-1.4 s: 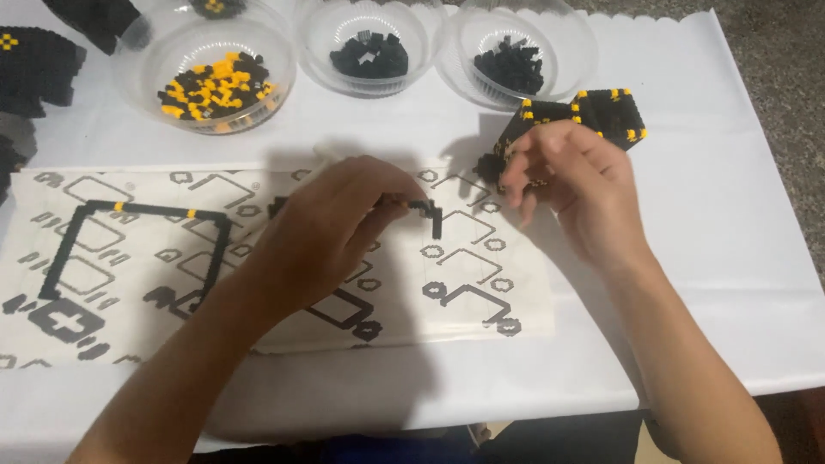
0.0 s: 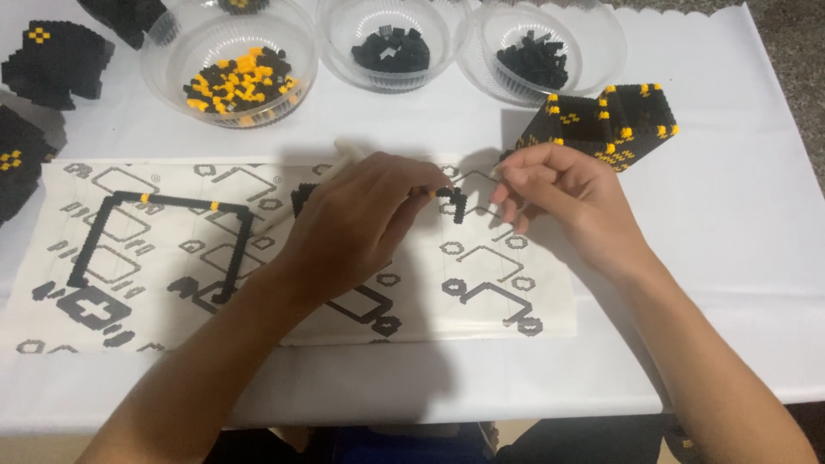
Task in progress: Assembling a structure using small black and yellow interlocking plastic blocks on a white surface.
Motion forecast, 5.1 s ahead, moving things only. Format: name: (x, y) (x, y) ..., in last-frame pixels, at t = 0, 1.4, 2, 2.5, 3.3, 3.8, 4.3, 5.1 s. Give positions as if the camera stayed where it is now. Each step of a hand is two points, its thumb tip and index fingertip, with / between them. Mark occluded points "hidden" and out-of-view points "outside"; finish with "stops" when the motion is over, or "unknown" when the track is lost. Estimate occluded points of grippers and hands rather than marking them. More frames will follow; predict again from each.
small black block: hidden hidden hidden hidden (427, 211) (419, 202) (278, 70) hidden
left hand: (429, 195)/(440, 188) (366, 171)/(377, 159) (398, 167)/(404, 162) (418, 223)/(431, 211) (427, 220)/(441, 204) (420, 218)/(427, 193) (294, 89)/(266, 69) (433, 243)/(459, 239)
right hand: (510, 173)/(501, 179) (471, 212)/(463, 208) (443, 268)/(428, 233) (462, 250)/(455, 247) (516, 173)/(512, 151) (608, 116)/(590, 121) (594, 117)/(585, 128) (535, 161)/(529, 155)

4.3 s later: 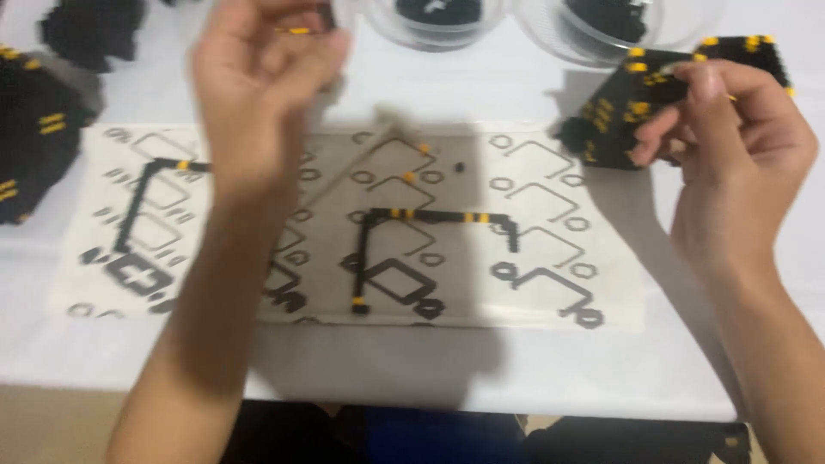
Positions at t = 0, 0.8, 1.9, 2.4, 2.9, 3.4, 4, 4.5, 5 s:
black and yellow block frame with one short arm: (438, 215) (438, 215) (467, 222) (482, 208) (528, 148) (526, 162) stops
small black block: (326, 15) hidden (481, 173) (378, 44) (426, 111) (465, 170) hidden hidden hidden
left hand: (344, 38)/(313, 14) (488, 221)/(518, 217) (475, 185)/(484, 159) (375, 70)/(352, 22) (410, 131)/(437, 108) (453, 175)/(464, 178) (494, 233)/(503, 228) (515, 236)/(517, 235) (511, 206)/(521, 201)
right hand: (701, 73)/(683, 88) (616, 128)/(608, 121) (532, 258)/(521, 272) (586, 260)/(581, 259) (543, 233)/(538, 245) (626, 136)/(631, 129) (583, 148)/(573, 209) (636, 168)/(574, 232) (523, 301)/(548, 295)

